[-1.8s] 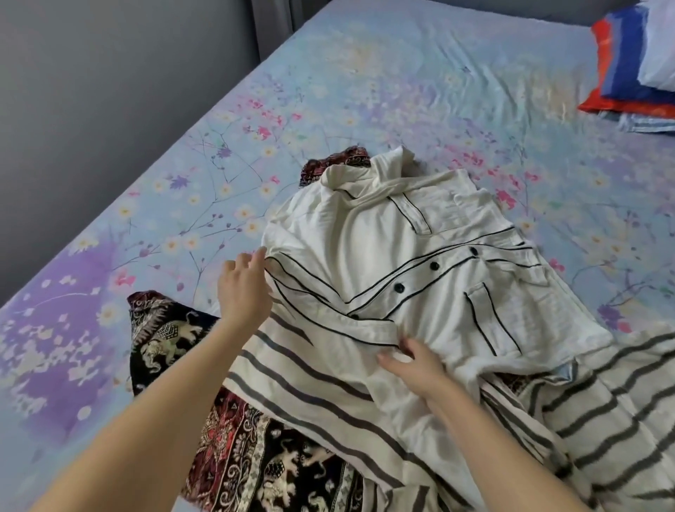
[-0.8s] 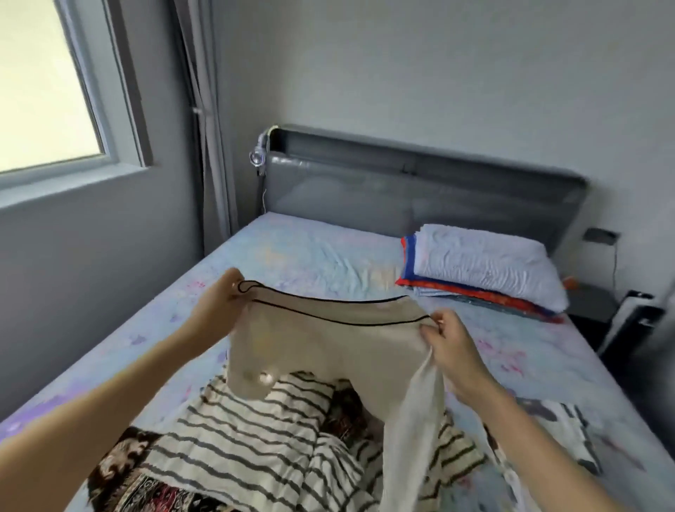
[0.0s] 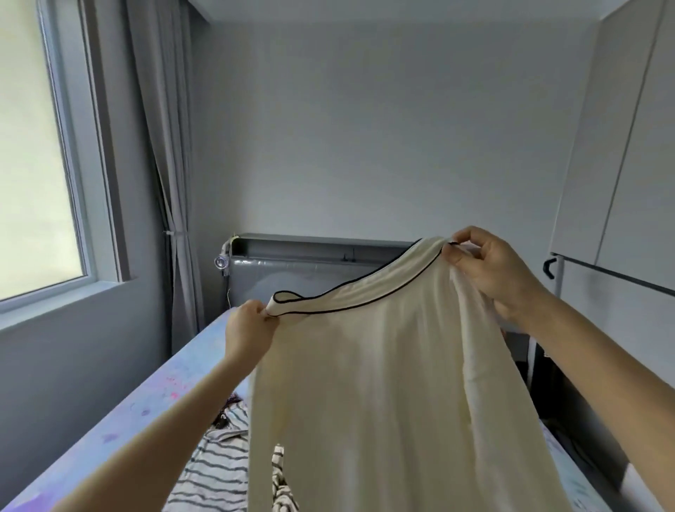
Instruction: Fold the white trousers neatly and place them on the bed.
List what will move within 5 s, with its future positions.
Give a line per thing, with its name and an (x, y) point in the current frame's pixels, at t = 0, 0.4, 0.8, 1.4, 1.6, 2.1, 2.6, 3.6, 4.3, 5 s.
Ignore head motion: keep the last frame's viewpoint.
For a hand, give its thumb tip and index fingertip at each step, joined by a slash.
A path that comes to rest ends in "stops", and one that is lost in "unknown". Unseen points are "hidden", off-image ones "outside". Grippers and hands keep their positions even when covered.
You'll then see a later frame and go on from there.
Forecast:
white buttoned cardigan with black trim: (385, 401) (423, 433) (415, 456) (369, 499) outside outside (407, 500) outside outside outside
left hand: (266, 316)/(259, 324) (333, 341)/(335, 340) (336, 321)/(316, 344) (385, 357)/(399, 380) (408, 411)/(399, 389) (400, 393)/(403, 390) (382, 431)/(384, 413) outside (275, 462)/(266, 482) outside
right hand: (440, 249)/(446, 250) (505, 298)/(500, 309) (506, 335)/(515, 338) (389, 401)/(379, 371) (414, 434)/(374, 381) (378, 420)/(370, 372) (425, 337)/(410, 329) (432, 369)/(420, 352) (515, 420)/(506, 394) (462, 399)/(455, 383)

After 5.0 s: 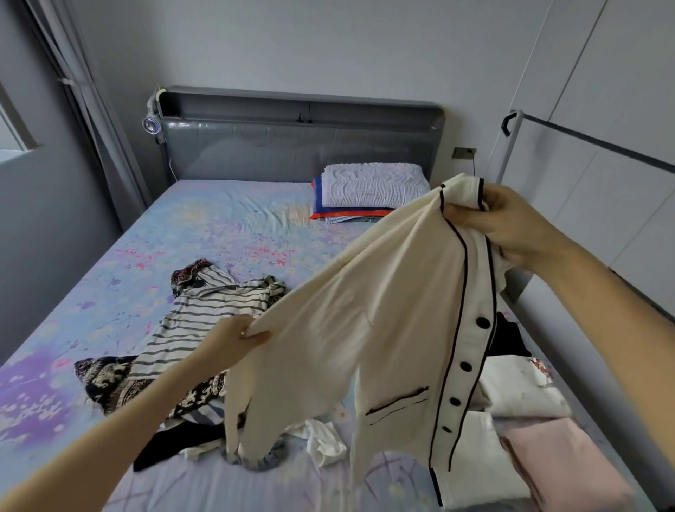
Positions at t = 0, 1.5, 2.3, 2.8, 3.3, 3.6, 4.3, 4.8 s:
white buttoned cardigan with black trim: (395, 327) (432, 309) (380, 252) (338, 284) (336, 408) (328, 437) (305, 465) (314, 451)
left hand: (266, 333)/(261, 340) (361, 372)/(352, 367) (232, 241)/(237, 246) (209, 274)/(214, 263) (209, 367)/(217, 379) (189, 378)/(187, 399) (229, 368)/(232, 366) (261, 344)/(271, 353)
right hand: (441, 210)/(437, 195) (491, 181)/(472, 177) (413, 188)/(413, 177) (390, 292)/(391, 280) (395, 467)/(386, 453) outside (231, 380)/(241, 362) (273, 345)/(279, 372)

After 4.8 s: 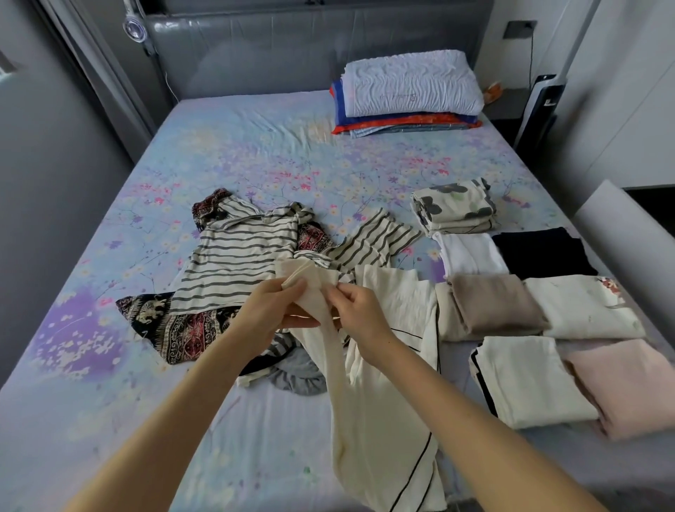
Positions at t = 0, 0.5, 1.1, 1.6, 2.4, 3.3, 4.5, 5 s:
white buttoned cardigan with black trim: (380, 396) (374, 396) (413, 291) (407, 263) (401, 350) (411, 360) (420, 383) (419, 379)
left hand: (304, 281)/(316, 290) (316, 269)/(327, 289) (369, 297)/(373, 267) (389, 268)/(389, 276) (363, 434)/(386, 420) (386, 392)/(383, 395) (366, 367)/(365, 370) (383, 398)/(369, 406)
right hand: (319, 281)/(327, 311) (310, 282)/(300, 280) (408, 252)/(396, 245) (419, 234)/(414, 231) (445, 436)/(427, 436) (424, 410)/(427, 421) (438, 380)/(434, 371) (439, 403)/(448, 413)

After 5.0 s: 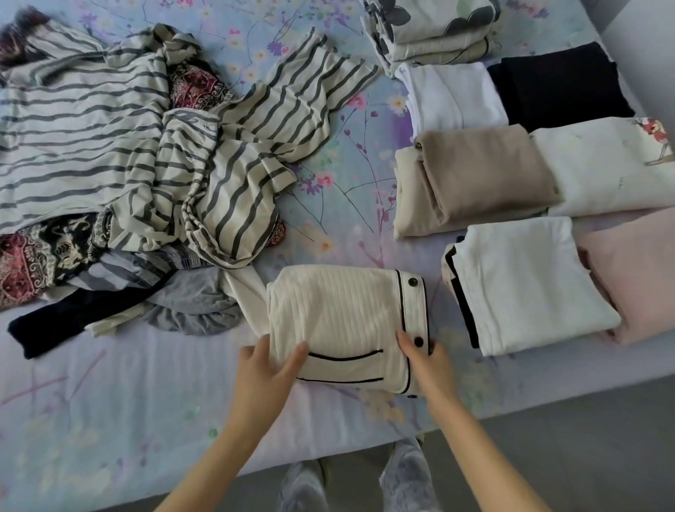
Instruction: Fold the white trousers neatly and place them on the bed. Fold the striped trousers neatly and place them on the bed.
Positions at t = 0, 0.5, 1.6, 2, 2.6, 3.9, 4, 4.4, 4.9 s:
white buttoned cardigan with black trim: (348, 327) (343, 320) outside outside (431, 3) outside stops
cream and black striped trousers: (253, 148) (253, 148) (253, 148) (253, 148) (253, 148) (275, 179) (261, 168) (174, 98) hidden
left hand: (306, 341)/(291, 348) (291, 335)/(287, 340) outside outside (345, 13)/(339, 29) (193, 215)/(187, 220) (185, 185)/(189, 182) unknown
right hand: (396, 329)/(410, 335) (386, 332)/(377, 322) outside outside outside (227, 190)/(229, 176) (216, 170)/(206, 134) outside unknown

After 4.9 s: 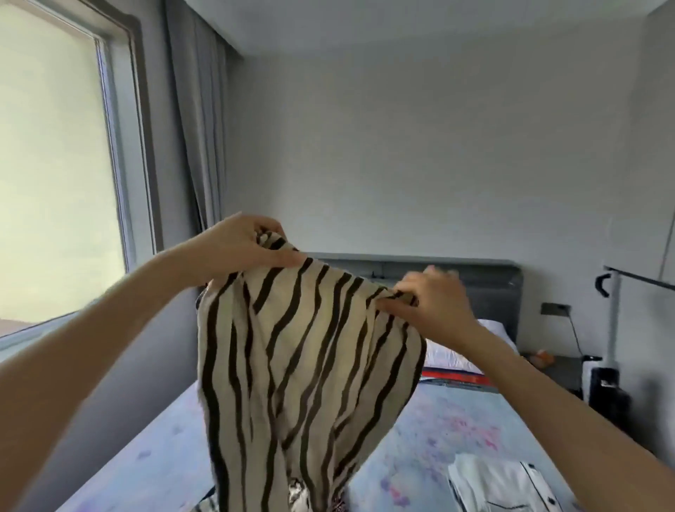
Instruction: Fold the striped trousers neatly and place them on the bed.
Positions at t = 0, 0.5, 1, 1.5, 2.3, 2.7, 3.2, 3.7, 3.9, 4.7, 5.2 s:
cream and black striped trousers: (306, 369) (363, 382) (407, 413) (373, 426) (426, 438) (435, 443) (449, 475) (457, 388) (456, 472) outside outside
left hand: (304, 262)/(291, 261) (339, 244)/(327, 245) (419, 248)/(416, 267) (379, 339)/(400, 295) (388, 290)/(396, 297) (381, 307)/(393, 304) (420, 349)/(422, 341) (420, 339)/(419, 335) (423, 473)/(406, 453) outside outside
right hand: (376, 299)/(397, 309) (411, 282)/(395, 284) (402, 284)/(392, 289) (418, 361)/(437, 359) (474, 313)/(457, 324) (508, 291)/(478, 295) (486, 353)/(476, 350) (510, 345)/(497, 334) (514, 468)/(498, 457) outside outside

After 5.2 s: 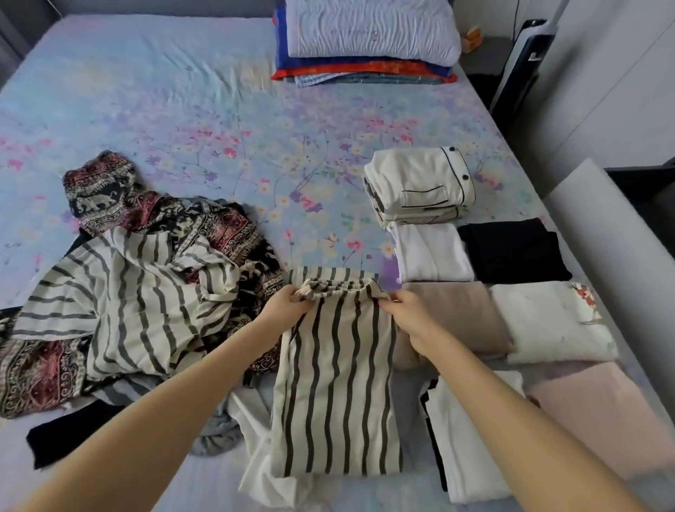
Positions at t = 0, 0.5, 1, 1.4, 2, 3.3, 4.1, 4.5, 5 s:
cream and black striped trousers: (337, 380) (335, 354) (334, 351) (338, 301) (332, 298) (422, 438) (614, 384) (637, 255) (572, 182)
left hand: (315, 299)/(308, 299) (315, 333)/(321, 326) (284, 462)/(301, 433) (302, 289)/(302, 284) (321, 270)/(312, 290) (388, 415)/(380, 390) (560, 360)/(544, 358) (582, 220)/(595, 227) (525, 154)/(538, 155)
right hand: (377, 300)/(374, 297) (363, 317)/(359, 311) (384, 434)/(377, 435) (385, 297)/(377, 286) (351, 274)/(363, 281) (477, 455)/(482, 425) (665, 364)/(653, 367) outside/(673, 241) (622, 157)/(599, 172)

